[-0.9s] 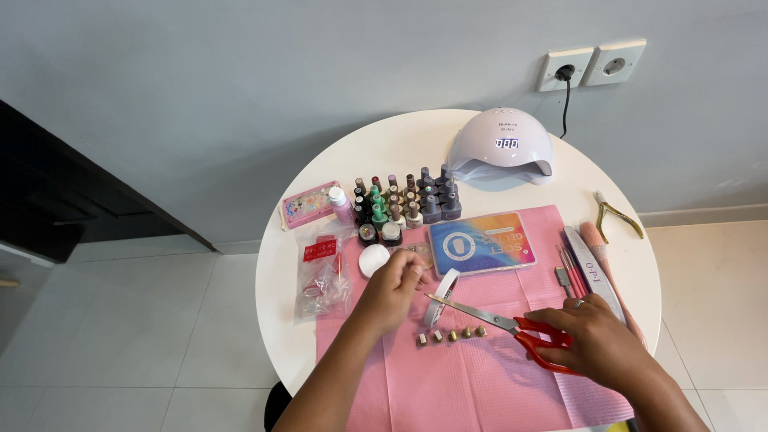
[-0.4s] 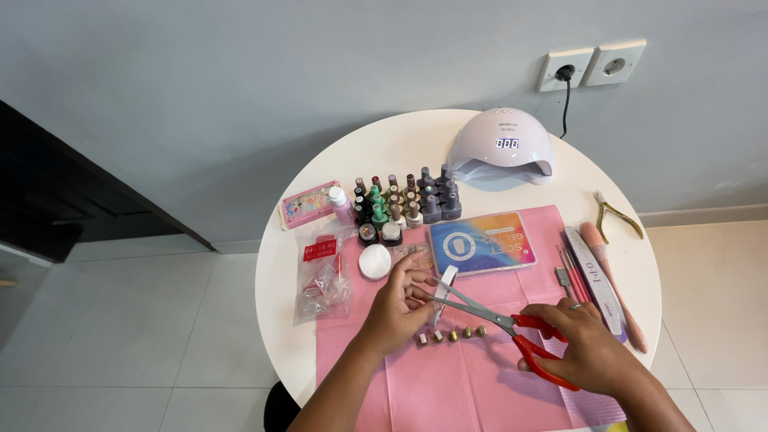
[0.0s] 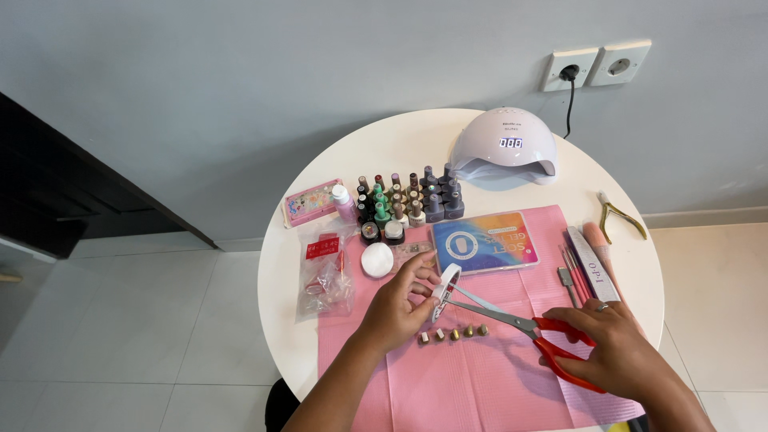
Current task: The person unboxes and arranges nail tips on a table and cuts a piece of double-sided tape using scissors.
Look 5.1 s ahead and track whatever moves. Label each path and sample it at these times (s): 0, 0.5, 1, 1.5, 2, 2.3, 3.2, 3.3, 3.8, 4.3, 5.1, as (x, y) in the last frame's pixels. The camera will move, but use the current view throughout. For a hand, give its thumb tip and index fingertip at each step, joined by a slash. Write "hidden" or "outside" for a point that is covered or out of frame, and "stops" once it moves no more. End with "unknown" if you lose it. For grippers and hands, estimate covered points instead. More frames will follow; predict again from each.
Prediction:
red-handled scissors: (526, 325) (516, 320) (515, 318) (514, 317) (514, 317) (511, 321) (527, 318) (525, 319) (520, 326) (517, 324) (509, 317)
left hand: (436, 301)/(432, 253) (439, 306)/(439, 257) (437, 306)/(441, 259) (439, 306)/(441, 259) (432, 286)/(432, 250) (436, 297)/(419, 248) (436, 294)/(422, 242) (438, 295)/(423, 243) (434, 290)/(435, 244) (432, 282)/(453, 249) (435, 282)/(458, 251)
right hand: (548, 354)/(544, 320) (543, 348)/(534, 313) (538, 343)/(532, 310) (536, 341)/(535, 312) (538, 342)/(534, 312) (531, 349)/(525, 318) (548, 345)/(543, 312) (547, 350)/(543, 315) (542, 356)/(537, 322) (543, 351)/(535, 316) (534, 344)/(526, 310)

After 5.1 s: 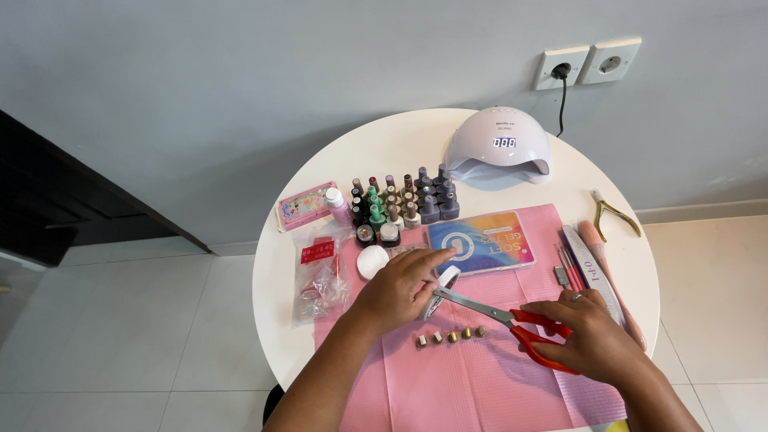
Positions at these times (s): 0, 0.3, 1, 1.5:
left hand: (431, 285)/(454, 253) (430, 284)/(453, 249) (424, 270)/(438, 237) (431, 302)/(432, 300)

